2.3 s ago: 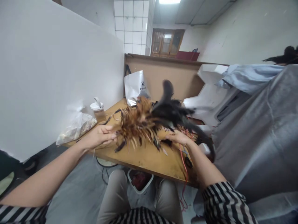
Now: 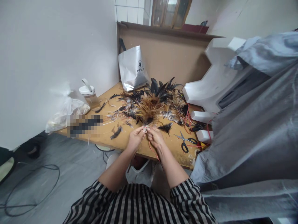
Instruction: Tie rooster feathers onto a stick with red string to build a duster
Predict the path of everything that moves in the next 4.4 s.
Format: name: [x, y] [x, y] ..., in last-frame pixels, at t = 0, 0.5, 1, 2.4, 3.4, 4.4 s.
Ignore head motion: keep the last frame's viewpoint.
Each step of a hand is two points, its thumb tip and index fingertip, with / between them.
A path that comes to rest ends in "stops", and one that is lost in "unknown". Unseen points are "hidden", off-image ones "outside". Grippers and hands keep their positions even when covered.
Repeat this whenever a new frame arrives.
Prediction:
rooster feather duster on a stick: [149, 108] [148, 108] [144, 107] [134, 104] stops
red string: [157, 156] hidden hidden [152, 142] hidden hidden
small brown feather tuft: hidden hidden hidden [154, 109] [137, 113] hidden
left hand: [146, 130]/[146, 127] [146, 130]/[145, 126] [145, 125]/[146, 125] [136, 121]/[135, 119] [136, 121]/[136, 120] [137, 121]/[138, 119]

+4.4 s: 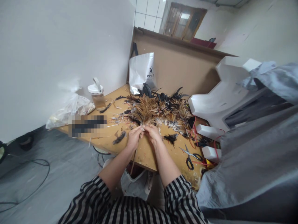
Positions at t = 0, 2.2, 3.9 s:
rooster feather duster on a stick: [145, 110] [158, 141] [163, 110]
left hand: [144, 128]/[145, 127] [130, 136]/[135, 133] [152, 129]/[153, 124]
right hand: [143, 126]/[146, 129] [159, 128]/[160, 130] [154, 125]/[153, 128]

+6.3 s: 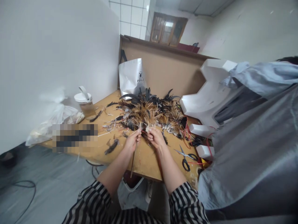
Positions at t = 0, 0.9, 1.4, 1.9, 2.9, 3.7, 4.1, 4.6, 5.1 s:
rooster feather duster on a stick: [141, 113] [145, 116] [145, 117] [146, 117] [144, 113] [145, 112] [144, 113] [143, 117] [144, 118]
red string: hidden hidden hidden hidden hidden hidden [158, 178] [159, 158] [162, 161]
left hand: [141, 131]/[141, 130] [142, 131]/[143, 134] [144, 133]/[145, 134] [144, 133]/[144, 136] [137, 134]/[140, 129] [142, 134]/[141, 130] [144, 130]/[144, 131] [143, 132]/[143, 131] [142, 133]/[141, 132]

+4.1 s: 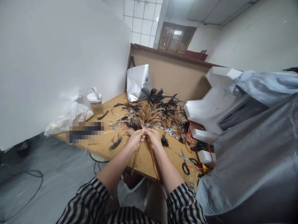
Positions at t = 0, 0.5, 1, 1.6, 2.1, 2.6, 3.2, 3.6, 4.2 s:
rooster feather duster on a stick: [147, 114] [146, 118] [147, 119] [146, 118] [146, 118] [146, 118] [146, 118] [146, 117] [159, 119]
red string: [154, 161] [156, 146] [159, 152] [147, 153] [147, 153] [147, 153] [145, 152] [149, 157] [165, 179]
small brown feather tuft: hidden hidden hidden hidden [163, 123] [143, 127] hidden hidden hidden
left hand: [146, 129]/[147, 131] [145, 131]/[145, 132] [144, 133]/[144, 132] [143, 132]/[143, 132] [143, 132]/[144, 132] [143, 133]/[143, 134] [144, 134]/[144, 135] [142, 132]/[142, 133] [144, 137]/[146, 135]
right hand: [145, 130]/[144, 132] [146, 132]/[146, 134] [151, 134]/[150, 137] [168, 129]/[170, 131] [163, 129]/[166, 133] [144, 133]/[147, 135] [143, 133]/[146, 134] [143, 136]/[142, 137] [146, 140]/[146, 143]

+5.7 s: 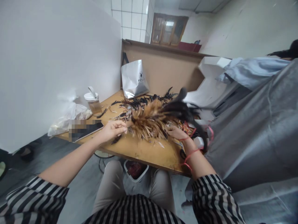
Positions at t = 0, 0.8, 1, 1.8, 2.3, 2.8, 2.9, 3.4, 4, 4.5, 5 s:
rooster feather duster on a stick: [154, 119] [156, 105] [155, 106] [152, 106] [151, 105] [151, 105] [151, 105] [148, 105] [144, 108] stops
red string: [188, 156] [157, 151] [154, 151] [150, 152] [151, 151] [152, 148] [153, 147] [154, 145] [164, 146] [156, 150] [156, 150]
left hand: [128, 130]/[127, 130] [146, 123]/[144, 125] [146, 124]/[144, 124] [144, 127]/[145, 123] [146, 129]/[143, 122] [148, 122]/[149, 124] [147, 122]/[148, 123] [146, 122]/[146, 125] [140, 125]/[142, 124] stops
right hand: [165, 131]/[165, 133] [147, 127]/[145, 125] [146, 125]/[144, 126] [145, 125]/[145, 126] [146, 125]/[147, 126] [147, 124]/[147, 125] [147, 123]/[146, 125] [146, 124]/[146, 124] [160, 122]/[160, 124] [164, 121]/[166, 122] [156, 117]/[158, 120]

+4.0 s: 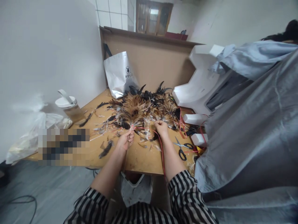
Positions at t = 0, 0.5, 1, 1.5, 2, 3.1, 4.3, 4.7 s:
rooster feather duster on a stick: [135, 110] [134, 110] [135, 109] [135, 110] [136, 110] [139, 109] [150, 158] [149, 141]
red string: [162, 152] [153, 158] [153, 158] [149, 154] [147, 155] [151, 158] [164, 170] [198, 161]
small brown feather tuft: hidden hidden [149, 113] [135, 122] hidden hidden hidden hidden
left hand: [132, 130]/[134, 128] [133, 130]/[133, 129] [134, 130]/[134, 130] [135, 130]/[135, 130] [133, 128]/[136, 132] [132, 132]/[133, 137] [123, 158]/[125, 158] [100, 165]/[104, 161]
right hand: [155, 123]/[154, 124] [158, 120]/[160, 121] [150, 120]/[152, 122] [136, 128]/[138, 129] [136, 128]/[138, 129] [135, 132]/[133, 135] [140, 136]/[142, 136] [168, 137]/[168, 137]

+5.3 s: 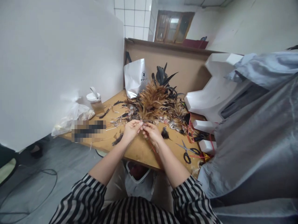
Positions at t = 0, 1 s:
rooster feather duster on a stick: [153, 101] [157, 107]
left hand: [144, 122]/[142, 123] [147, 127]/[149, 123]
right hand: [141, 125]/[141, 126] [149, 123]/[149, 126]

